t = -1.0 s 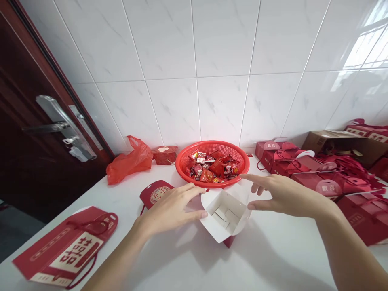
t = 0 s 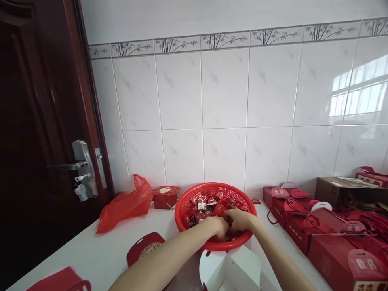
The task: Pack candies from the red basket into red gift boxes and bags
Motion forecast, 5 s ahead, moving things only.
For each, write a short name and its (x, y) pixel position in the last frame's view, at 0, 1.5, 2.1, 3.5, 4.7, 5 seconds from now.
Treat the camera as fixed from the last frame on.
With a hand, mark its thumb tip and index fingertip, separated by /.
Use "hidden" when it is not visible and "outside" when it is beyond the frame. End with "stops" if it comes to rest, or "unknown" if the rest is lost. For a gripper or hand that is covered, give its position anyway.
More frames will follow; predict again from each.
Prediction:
left hand: (226, 252)/(225, 242) (223, 205)/(209, 210) unknown
right hand: (235, 236)/(221, 218) (229, 206)/(225, 203) (227, 205)/(228, 203) (230, 200)/(229, 199) stops

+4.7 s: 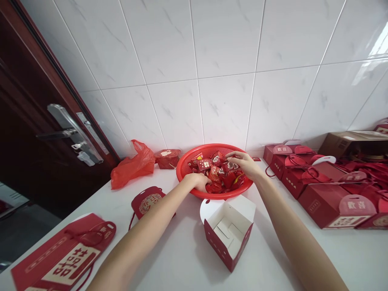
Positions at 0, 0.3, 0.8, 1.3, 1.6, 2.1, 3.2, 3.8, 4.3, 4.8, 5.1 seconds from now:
left hand: (203, 201)/(207, 194) (208, 202)/(210, 199) (217, 196)/(215, 200) (218, 183)/(223, 185) (219, 179)/(223, 178) (207, 159)/(201, 149) (213, 180)/(211, 179) (216, 172)/(217, 163) (213, 166)/(211, 159) (221, 169)/(221, 169) (219, 170)/(217, 167)
right hand: (227, 159)/(226, 158) (226, 160)/(226, 158) (226, 160)/(226, 159) (227, 159)/(226, 158) (227, 160)/(227, 159) (227, 159)/(227, 159) (227, 157)/(227, 158) (226, 158)/(227, 160) (225, 160)/(226, 162) (223, 172)/(217, 165) (224, 180)/(214, 164)

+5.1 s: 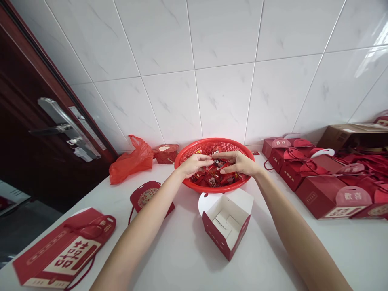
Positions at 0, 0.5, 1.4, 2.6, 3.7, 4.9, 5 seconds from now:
left hand: (217, 164)/(216, 161) (213, 164)/(210, 161) (205, 159)/(211, 156) (202, 181)/(199, 173) (218, 147)/(214, 153) (222, 174)/(227, 174) (219, 179)/(226, 182)
right hand: (221, 173)/(212, 158) (221, 153)/(223, 158) (224, 160)/(223, 153) (231, 144)/(236, 147) (224, 152)/(231, 153) (234, 148)/(238, 147) (234, 148)/(238, 147)

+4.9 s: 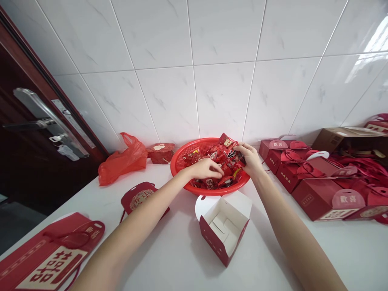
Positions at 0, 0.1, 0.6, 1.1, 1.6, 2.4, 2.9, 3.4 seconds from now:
left hand: (220, 175)/(224, 176) (217, 180)/(224, 184) (214, 185)/(219, 172) (215, 189)/(209, 177) (214, 189)/(206, 182) (219, 160)/(213, 163) (215, 164)/(216, 163) (223, 187)/(222, 185)

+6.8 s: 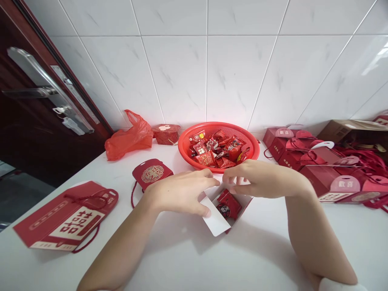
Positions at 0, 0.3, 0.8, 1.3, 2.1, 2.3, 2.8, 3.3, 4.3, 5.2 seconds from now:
red gift box with white interior: (226, 209) (227, 204) (236, 213) (234, 215) (234, 211) (230, 205) (235, 202) outside hidden hidden
red gift box with round gold emblem and cord: (153, 175) (153, 175) (153, 175) (153, 175) (153, 175) (153, 175) (153, 175) (153, 175) (155, 184) (178, 206)
left hand: (210, 213)/(219, 190) (210, 215)/(218, 188) (219, 242)/(226, 207) (231, 213)/(233, 187) (239, 217)/(229, 213) (235, 206)/(231, 201) (239, 207)/(235, 197) (227, 207)/(224, 183) (161, 169)/(158, 153) (163, 181)/(171, 169)
right hand: (236, 186)/(230, 191) (252, 179)/(247, 172) (254, 213)/(254, 192) (250, 234)/(251, 218) (239, 225)/(249, 205) (229, 223)/(238, 201) (238, 207)/(245, 194) outside unknown

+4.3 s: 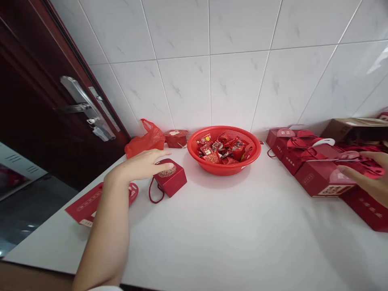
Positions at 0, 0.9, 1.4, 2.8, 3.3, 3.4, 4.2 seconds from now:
red gift box with round gold emblem and cord: (170, 177) (188, 196) (201, 211) (224, 204) (228, 194) stops
left hand: (175, 163)/(171, 152) (176, 173)/(182, 165) (196, 190)/(198, 191) (212, 212)/(217, 194) (216, 196)/(218, 183) (216, 195)/(217, 185) (211, 159)/(213, 161)

